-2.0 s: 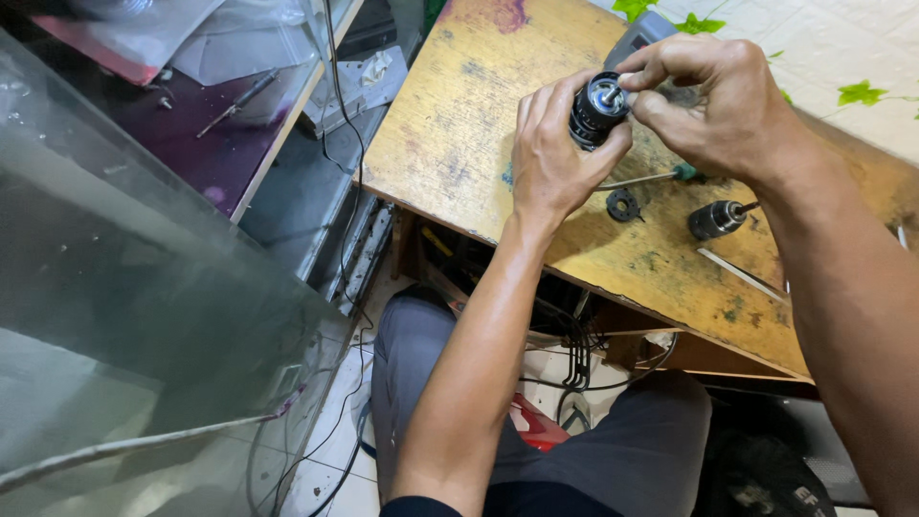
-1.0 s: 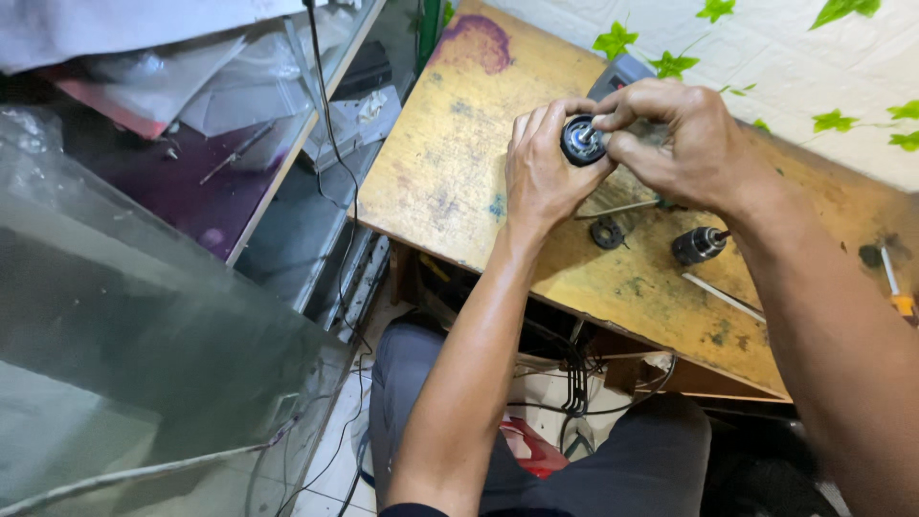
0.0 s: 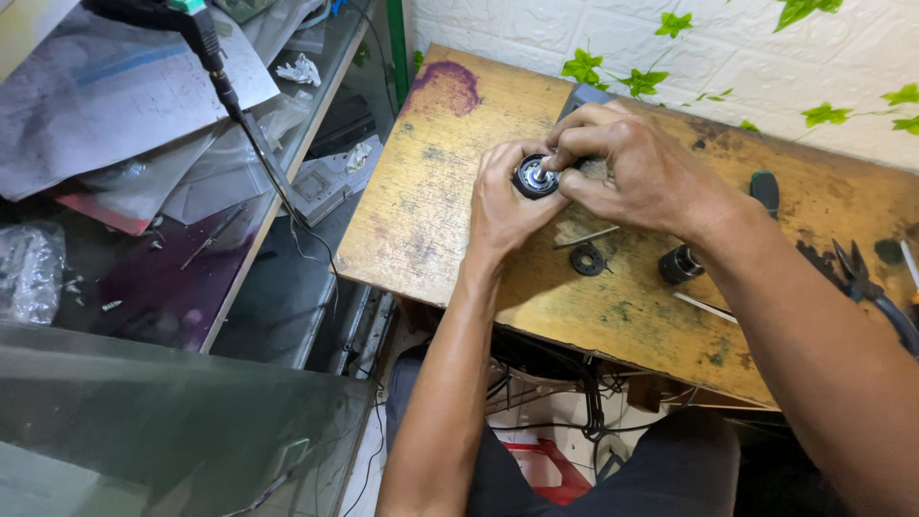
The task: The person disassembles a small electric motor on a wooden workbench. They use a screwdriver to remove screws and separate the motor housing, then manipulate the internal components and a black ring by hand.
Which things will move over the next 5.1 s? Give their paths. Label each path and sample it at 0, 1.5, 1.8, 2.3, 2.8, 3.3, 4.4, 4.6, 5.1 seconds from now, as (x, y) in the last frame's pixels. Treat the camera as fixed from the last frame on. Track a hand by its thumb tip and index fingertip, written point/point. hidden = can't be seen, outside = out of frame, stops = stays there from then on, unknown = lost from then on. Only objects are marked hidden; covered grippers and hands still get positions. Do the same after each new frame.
right hand: (564, 178)/(558, 174) (560, 180)/(561, 177) (564, 180)/(564, 178) (563, 182)/(565, 178) (564, 181)/(560, 179) (560, 182)/(566, 178) (563, 177)/(563, 171) (559, 180)/(555, 170) (564, 192)/(576, 187)

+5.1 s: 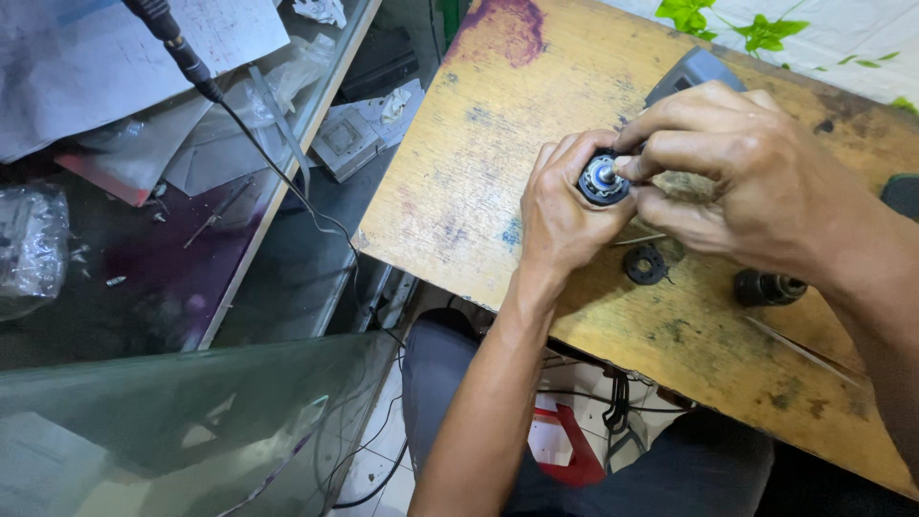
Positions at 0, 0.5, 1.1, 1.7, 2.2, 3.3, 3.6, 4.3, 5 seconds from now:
gray cordless drill with exposed gearbox: (607, 174) (609, 173) (607, 173) (602, 178) (602, 175) (595, 174) (602, 172) (607, 169) (680, 125)
left hand: (632, 187)/(622, 147) (650, 184)/(624, 131) (636, 180)/(627, 142) (647, 187)/(625, 147) (649, 185)/(624, 149) (618, 185)/(626, 145) (631, 190)/(621, 139) (641, 183)/(631, 147) (621, 127)/(656, 20)
right hand: (636, 194)/(652, 190) (649, 189)/(644, 176) (633, 194)/(633, 181) (623, 175)/(652, 184) (626, 169)/(653, 179) (610, 181)/(623, 192) (608, 187)/(582, 148) (618, 198)/(625, 173) (639, 186)/(638, 184)

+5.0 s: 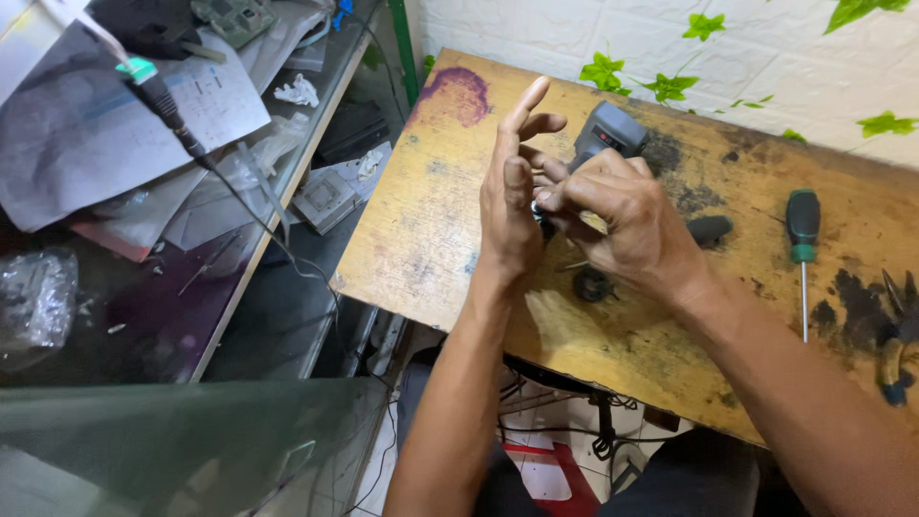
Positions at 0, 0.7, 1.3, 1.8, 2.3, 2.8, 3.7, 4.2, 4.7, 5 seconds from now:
gray cordless drill with exposed gearbox: (577, 161) (558, 196) (543, 210) (550, 191) (554, 188) (554, 188) (549, 190) stops
green and black screwdriver: (692, 234) (692, 234) (692, 234) (692, 234) (639, 241) (655, 220) (674, 267) (666, 259) (666, 247) (658, 222)
left hand: (506, 163)/(539, 86) (534, 170)/(554, 170) (530, 194)/(547, 196) (526, 193)/(548, 204) stops
right hand: (557, 211)/(552, 209) (543, 207)/(548, 201) (546, 207)/(550, 204) (613, 232)/(609, 221) (630, 257)/(619, 240) (669, 239)/(637, 227) (648, 270)/(570, 217) (639, 267)/(563, 215) (660, 254)/(571, 210) (680, 236)/(570, 197)

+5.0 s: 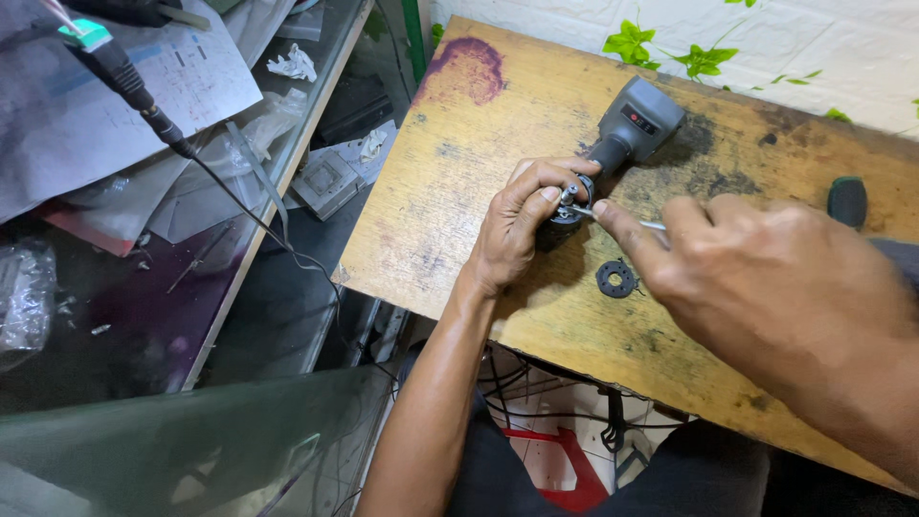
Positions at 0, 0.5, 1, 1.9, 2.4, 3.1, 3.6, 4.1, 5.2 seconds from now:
gray cordless drill with exposed gearbox: (580, 184) (579, 181) (588, 183) (587, 180) (601, 169) (595, 165) (584, 163) stops
green and black screwdriver: (754, 241) (770, 223) (805, 297) (704, 280) (789, 250) (859, 73) outside outside outside
left hand: (554, 188)/(582, 199) (552, 193)/(578, 194) (560, 198)/(573, 177) (556, 194)/(566, 187) (570, 190)/(578, 191) (565, 188)/(572, 193) stops
right hand: (733, 238)/(607, 191) (735, 223)/(598, 185) (782, 302)/(818, 308) (650, 306)/(651, 280) (758, 338)/(778, 292) (831, 256)/outside outside/(745, 39) outside/(738, 45) outside/(792, 67)

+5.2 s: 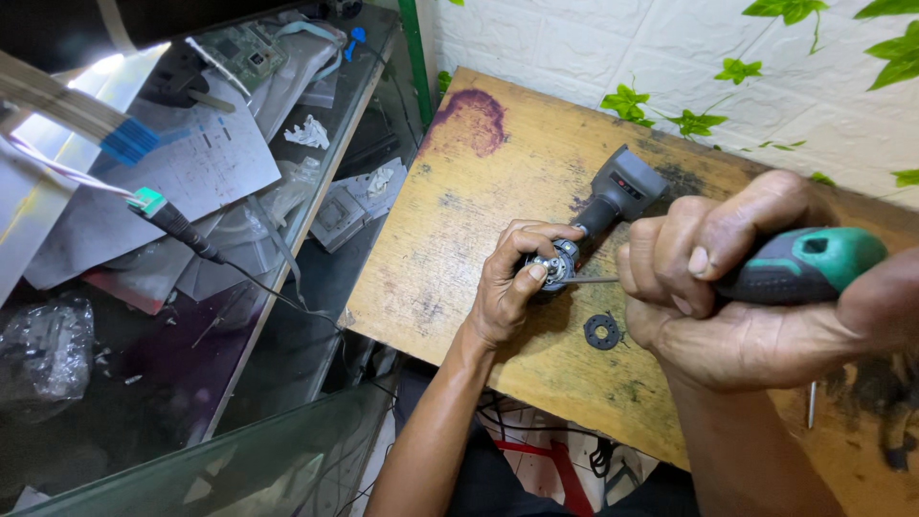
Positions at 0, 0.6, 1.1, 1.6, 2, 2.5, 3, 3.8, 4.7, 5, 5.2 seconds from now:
green and black screwdriver: (689, 273) (656, 269) (719, 296) (684, 266) stops
black plastic ring: (602, 332) (602, 332) (602, 332) (602, 332) (602, 332) (592, 344) (565, 357) stops
right hand: (914, 285)/(716, 269) (830, 268)/(656, 266) (685, 340)/(679, 292) (644, 317)/(633, 295) (627, 341)/(608, 307) (589, 365)/(594, 339) (639, 367)/(637, 358) (620, 350)/(615, 346) (593, 356)/(585, 349) (583, 353)/(580, 348) (582, 355)/(577, 348)

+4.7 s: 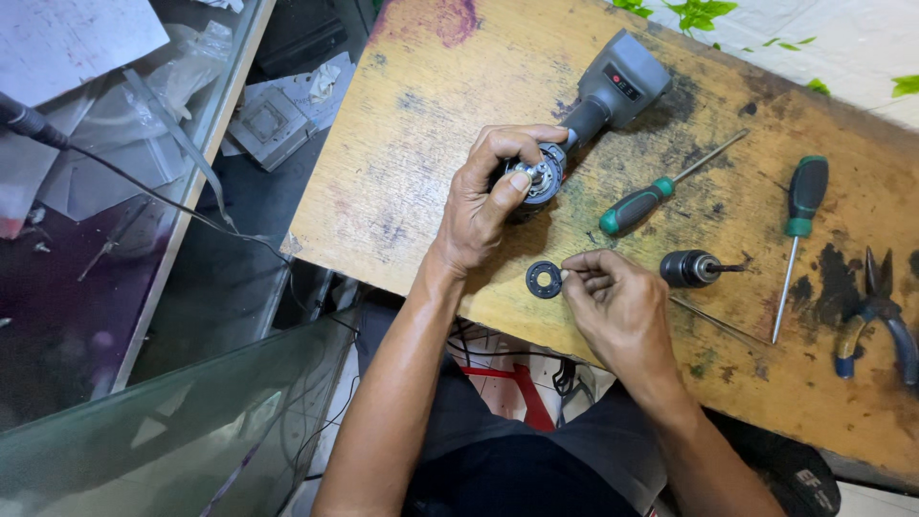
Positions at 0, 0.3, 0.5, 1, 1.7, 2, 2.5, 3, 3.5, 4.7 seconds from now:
right hand: (574, 277)/(567, 270) (564, 274)/(561, 268) (563, 275)/(558, 269) (573, 278)/(559, 264) (566, 280)/(555, 270) (573, 280)/(562, 266) (571, 280)/(557, 266) (567, 286)/(557, 286) (570, 306)/(560, 296) (532, 308)/(564, 274)

